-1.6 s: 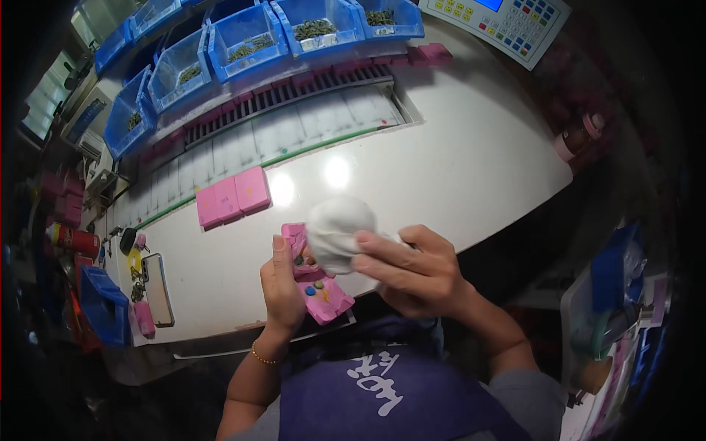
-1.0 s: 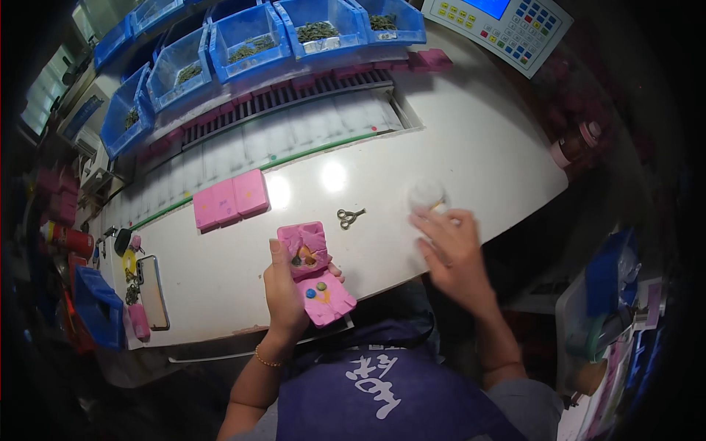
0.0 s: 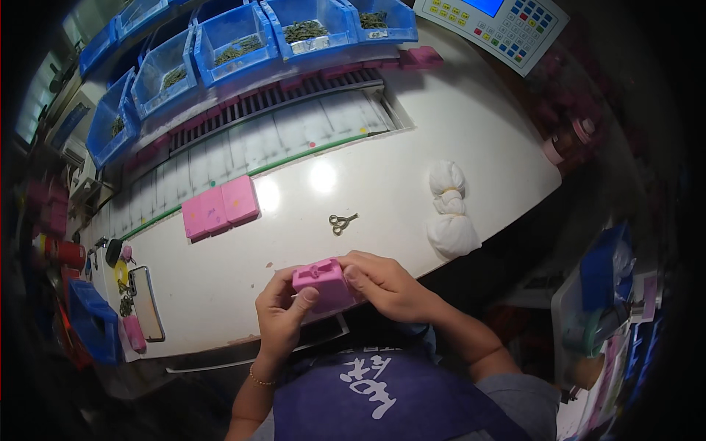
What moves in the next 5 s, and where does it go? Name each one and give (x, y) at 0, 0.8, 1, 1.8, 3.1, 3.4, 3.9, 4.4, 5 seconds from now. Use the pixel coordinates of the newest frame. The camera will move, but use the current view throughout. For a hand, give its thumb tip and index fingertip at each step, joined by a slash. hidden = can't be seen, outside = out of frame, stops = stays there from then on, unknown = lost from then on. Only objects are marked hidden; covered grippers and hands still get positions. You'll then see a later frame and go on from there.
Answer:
pink rubber mold: (323, 286) (237, 272) (268, 280) (215, 147) (115, 198) stops
green wax ring pattern: (341, 223) (341, 223) (339, 222) (361, 211) (304, 261) (309, 272) (305, 249) (310, 241) (363, 185)
left hand: (314, 293)/(311, 270) (255, 278)/(236, 270) (279, 295)/(262, 266) (226, 155)/(200, 140) (310, 265)/(307, 261) (304, 270)/(303, 260) (307, 265)/(321, 278) (310, 258)/(324, 268) (228, 215)/(219, 202)
right hand: (342, 279)/(335, 274) (356, 242)/(353, 222) (359, 222)/(359, 209) (373, 224)/(379, 210) (324, 326)/(328, 336) (326, 332)/(338, 329) (330, 273)/(315, 259) (323, 267)/(312, 251) (364, 206)/(358, 208)

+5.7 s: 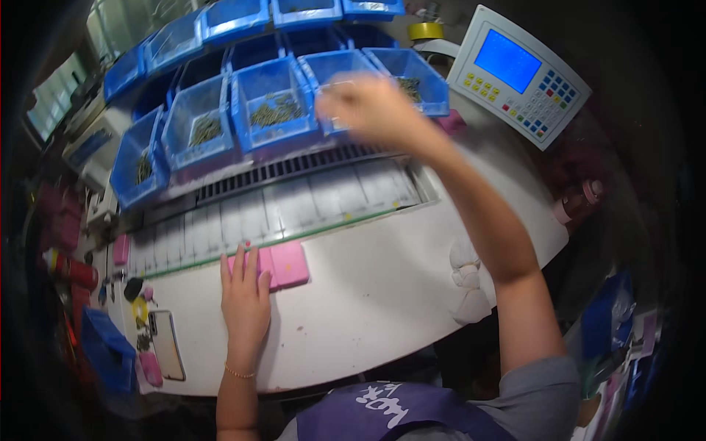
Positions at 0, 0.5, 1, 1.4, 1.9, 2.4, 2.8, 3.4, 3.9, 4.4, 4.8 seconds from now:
pink rubber mold: (233, 271) (318, 314) (354, 351) (355, 360) (350, 356) (352, 355) (345, 353) (340, 355) (338, 364) (357, 365) (366, 362)
green wax ring pattern: hidden hidden hidden hidden hidden hidden hidden (323, 350) (325, 347) (354, 359) (366, 358)
left hand: (268, 275)/(256, 252) (334, 326)/(306, 296) (369, 355)/(346, 325) (363, 363)/(349, 331) (351, 368)/(338, 344) (338, 354)/(330, 346) (325, 353)/(324, 350) (282, 337)/(320, 325) (290, 323)/(331, 312) (368, 374)/(365, 360) (356, 367)/(356, 349)
right hand: (325, 114)/(325, 99) (330, 323)/(311, 295) (345, 362)/(346, 317) (342, 334)/(336, 308) (357, 357)/(351, 312) (360, 357)/(357, 309) (356, 358)/(355, 311) (365, 367)/(354, 322) (374, 345)/(365, 319) (360, 330)/(351, 315) (362, 328)/(350, 318)

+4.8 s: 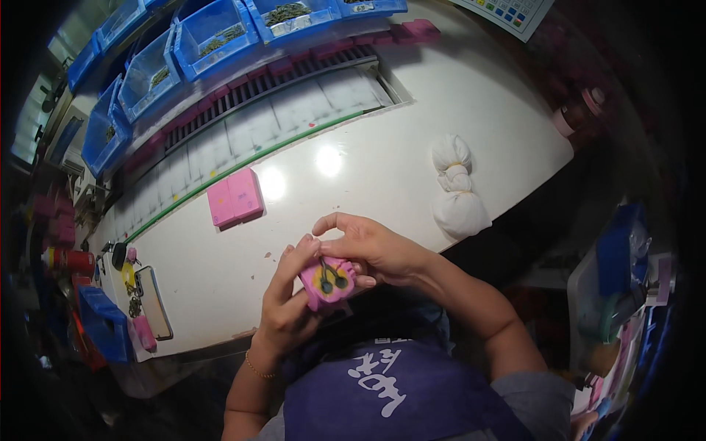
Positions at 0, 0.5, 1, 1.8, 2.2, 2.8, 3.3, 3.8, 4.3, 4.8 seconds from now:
white cloth powder bag: (458, 185) (458, 185) (458, 185) (458, 185) (458, 185) (458, 185) (348, 244) (412, 203) (343, 248) (348, 276)
pink rubber mold: (329, 282) (319, 274) (319, 281) (325, 292) (332, 300) (319, 288) (305, 273) (319, 270) (319, 293) (307, 270)
green wax ring pattern: (330, 278) (317, 262) (319, 271) (324, 287) (332, 296) (359, 182) stops
left hand: (333, 295)/(327, 273) (320, 286)/(315, 267) (322, 297)/(321, 283) (337, 309)/(326, 286) (341, 322)/(334, 297) (330, 302)/(325, 284) (320, 286)/(312, 274) (317, 288)/(311, 268) (321, 286)/(323, 270) (315, 264)/(317, 258)
right hand: (325, 242)/(315, 234) (346, 279)/(330, 251) (334, 263)/(338, 255) (338, 271)/(321, 266) (341, 286)/(336, 281) (391, 174)/(390, 150) (385, 277)/(360, 249) (428, 228)/(403, 180) (372, 284)/(345, 274) (383, 301)/(352, 291)

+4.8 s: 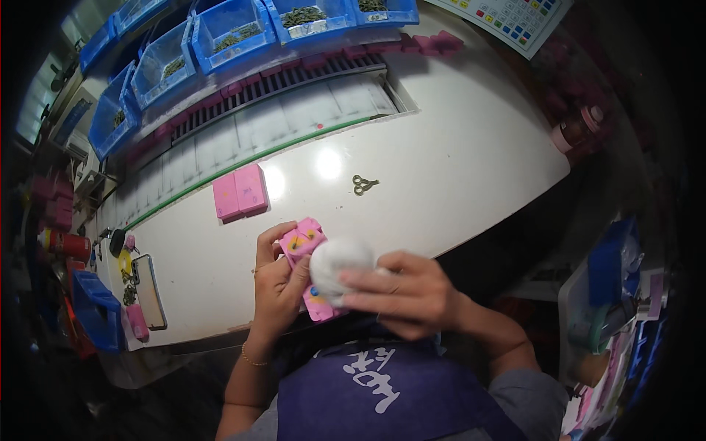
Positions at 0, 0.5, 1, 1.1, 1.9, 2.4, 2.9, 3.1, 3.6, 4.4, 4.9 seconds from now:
white cloth powder bag: (351, 273) (421, 221) (461, 188) stops
pink rubber mold: (309, 267) (320, 275) (339, 277) (342, 275) (342, 285) (337, 286) (345, 285) (349, 280) (343, 283) (254, 252) (207, 171)
left hand: (317, 261)/(319, 256) (313, 260)/(320, 257) (330, 289)/(336, 266) (329, 296)/(336, 266) (337, 288)/(339, 272) (330, 282)/(330, 269) (321, 282)/(332, 278) (321, 293)/(327, 276) (334, 296)/(328, 279) (248, 254)/(241, 236) (229, 181)/(207, 164)
right hand: (382, 300)/(354, 288) (416, 250)/(400, 233) (341, 264)/(336, 256) (342, 260)/(339, 254) (338, 255)/(339, 257) (346, 285)/(339, 264) (346, 285)/(348, 281) (352, 280)/(359, 278) (350, 294)/(344, 275) (379, 204)/(377, 188) (385, 198)/(387, 194)

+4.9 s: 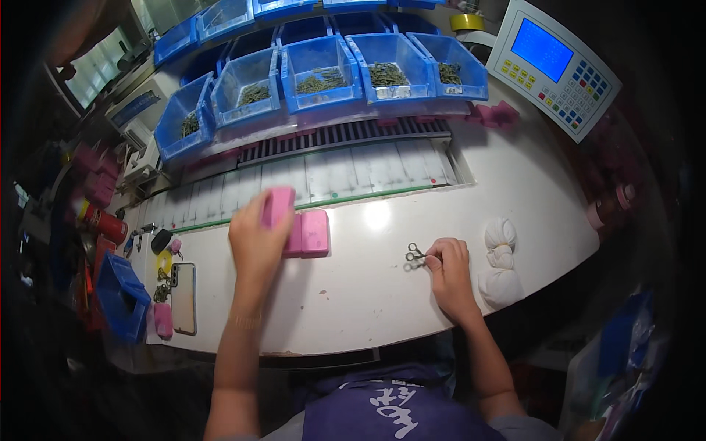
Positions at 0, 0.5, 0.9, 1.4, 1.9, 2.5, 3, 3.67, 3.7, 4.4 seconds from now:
pink rubber mold: (278, 208) (168, 201) stops
green wax ring pattern: (415, 255) (370, 272) (355, 282) (352, 285) (364, 292) (370, 299) (341, 279) (351, 261) (352, 260) (345, 128)
left hand: (291, 218)/(271, 197) (366, 291)/(365, 276) (354, 286)/(362, 286) (353, 289)/(362, 288) (372, 301)/(374, 293) (362, 304)/(364, 292) (348, 294)/(350, 305) (351, 273)/(361, 290) (353, 272)/(361, 289) (346, 141)/(338, 145)
right hand: (430, 260)/(432, 256) (387, 280)/(394, 272) (376, 298)/(380, 284) (374, 302)/(375, 289) (379, 303)/(378, 298) (359, 359)/(366, 355) (386, 351)/(376, 340) (412, 309)/(406, 296) (412, 309)/(405, 295) (463, 257)/(459, 249)

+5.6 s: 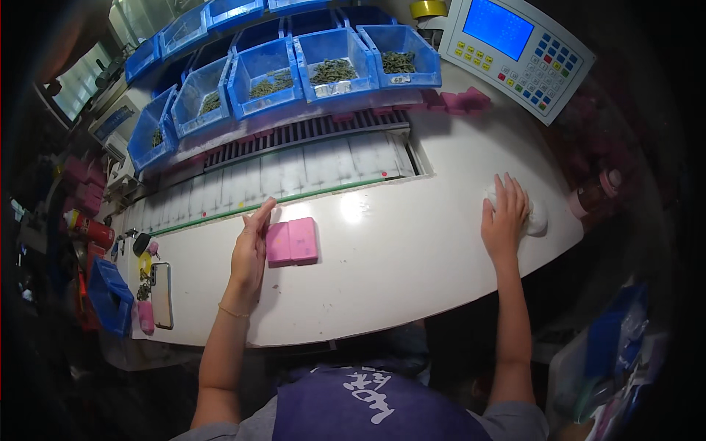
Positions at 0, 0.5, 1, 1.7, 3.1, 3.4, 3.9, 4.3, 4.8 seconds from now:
white cloth powder bag: (523, 213) (533, 197) (533, 197) (533, 197) (533, 197) (533, 197) (532, 190) (506, 199) (460, 247)
pink rubber mold: (278, 243) (332, 246) (329, 267) (329, 267) (322, 292) (287, 262) (274, 259) stops
pink rubber mold: (302, 239) (349, 250) (358, 266) (358, 266) (351, 268) (314, 271) (300, 258) stops
pink rubber mold: (472, 99) (472, 99) (464, 105) (456, 110) (371, 201) stops
pink rubber mold: hidden (455, 101) (455, 101) (441, 102) (346, 211) stops
pink rubber mold: hidden hidden (430, 101) (419, 103) (319, 219) stops
left hand: (259, 217)/(278, 206) (344, 274)/(345, 228) (374, 141)/(363, 112) (424, 119)/(408, 93) (340, 317)/(322, 281) (297, 287)/(298, 262) (302, 358)/(302, 358) (303, 358)/(301, 352) (304, 364)/(305, 359)
right hand: (485, 203)/(493, 180) (459, 176)/(462, 157) (482, 102)/(488, 95) (463, 101)/(465, 99) (359, 287)/(353, 268) (321, 293)/(315, 272) (507, 193)/(522, 176) (500, 216)/(513, 195) (330, 287)/(328, 236)

